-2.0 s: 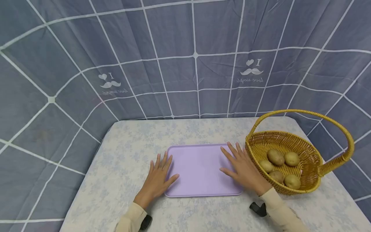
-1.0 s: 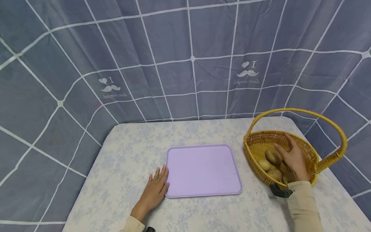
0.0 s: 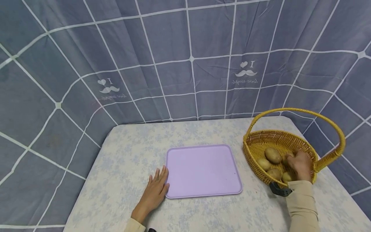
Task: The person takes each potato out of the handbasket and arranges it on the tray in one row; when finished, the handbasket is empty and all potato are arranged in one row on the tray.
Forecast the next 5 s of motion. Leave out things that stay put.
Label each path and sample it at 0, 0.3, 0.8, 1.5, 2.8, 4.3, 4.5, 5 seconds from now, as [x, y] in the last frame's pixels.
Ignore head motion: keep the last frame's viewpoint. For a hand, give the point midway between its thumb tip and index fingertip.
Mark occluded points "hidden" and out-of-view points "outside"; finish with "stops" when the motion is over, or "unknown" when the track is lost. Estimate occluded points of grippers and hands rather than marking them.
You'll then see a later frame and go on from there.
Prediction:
round yellow potato: hidden [285, 161] [285, 148] [198, 157] [175, 173] stops

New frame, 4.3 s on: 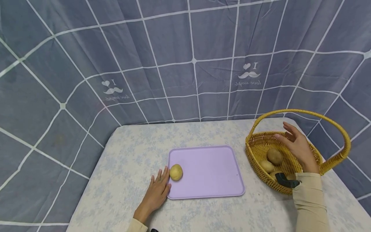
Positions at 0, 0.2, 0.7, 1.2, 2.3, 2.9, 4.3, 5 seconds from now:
large oval tan potato: [275, 157] [275, 157] [275, 157] [274, 156] [273, 140] [207, 155] [190, 172] [190, 173]
right hand: [278, 128] [276, 131] [270, 143] [268, 152] [271, 135] [204, 151] [184, 167] [266, 141]

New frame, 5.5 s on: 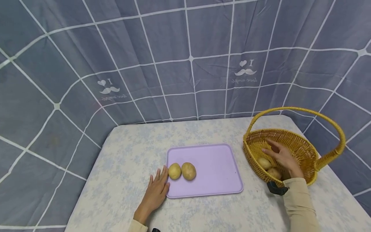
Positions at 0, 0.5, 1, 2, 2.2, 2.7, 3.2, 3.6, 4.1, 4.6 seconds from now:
yellow potato with a dark spot: [264, 163] [264, 163] [263, 162] [241, 147] [222, 152] [205, 167] [204, 170] stops
right hand: [263, 143] [257, 153] [256, 159] [239, 145] [220, 150] [200, 166] [196, 169] [196, 170] [195, 171] [222, 156]

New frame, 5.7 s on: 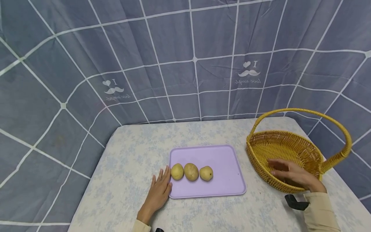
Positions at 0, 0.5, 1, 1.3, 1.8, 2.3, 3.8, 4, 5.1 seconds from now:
small brown potato: [278, 175] [276, 174] [273, 173] [274, 172] [273, 163] [251, 150] [219, 169] stops
right hand: [269, 167] [268, 172] [270, 170] [268, 172] [272, 160] [252, 149] [213, 167] [213, 166] [268, 148]

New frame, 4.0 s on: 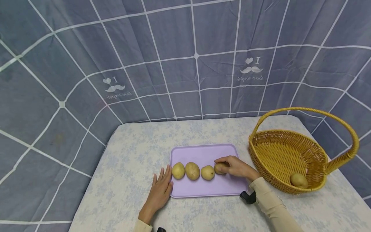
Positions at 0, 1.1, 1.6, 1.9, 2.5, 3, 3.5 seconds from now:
greenish-yellow potato: [299, 181] [299, 181] [299, 181] [299, 181] [289, 177] [282, 173] [256, 154]
right hand: [215, 166] [271, 148] [293, 155] [290, 163] [284, 172] [279, 171] [258, 153]

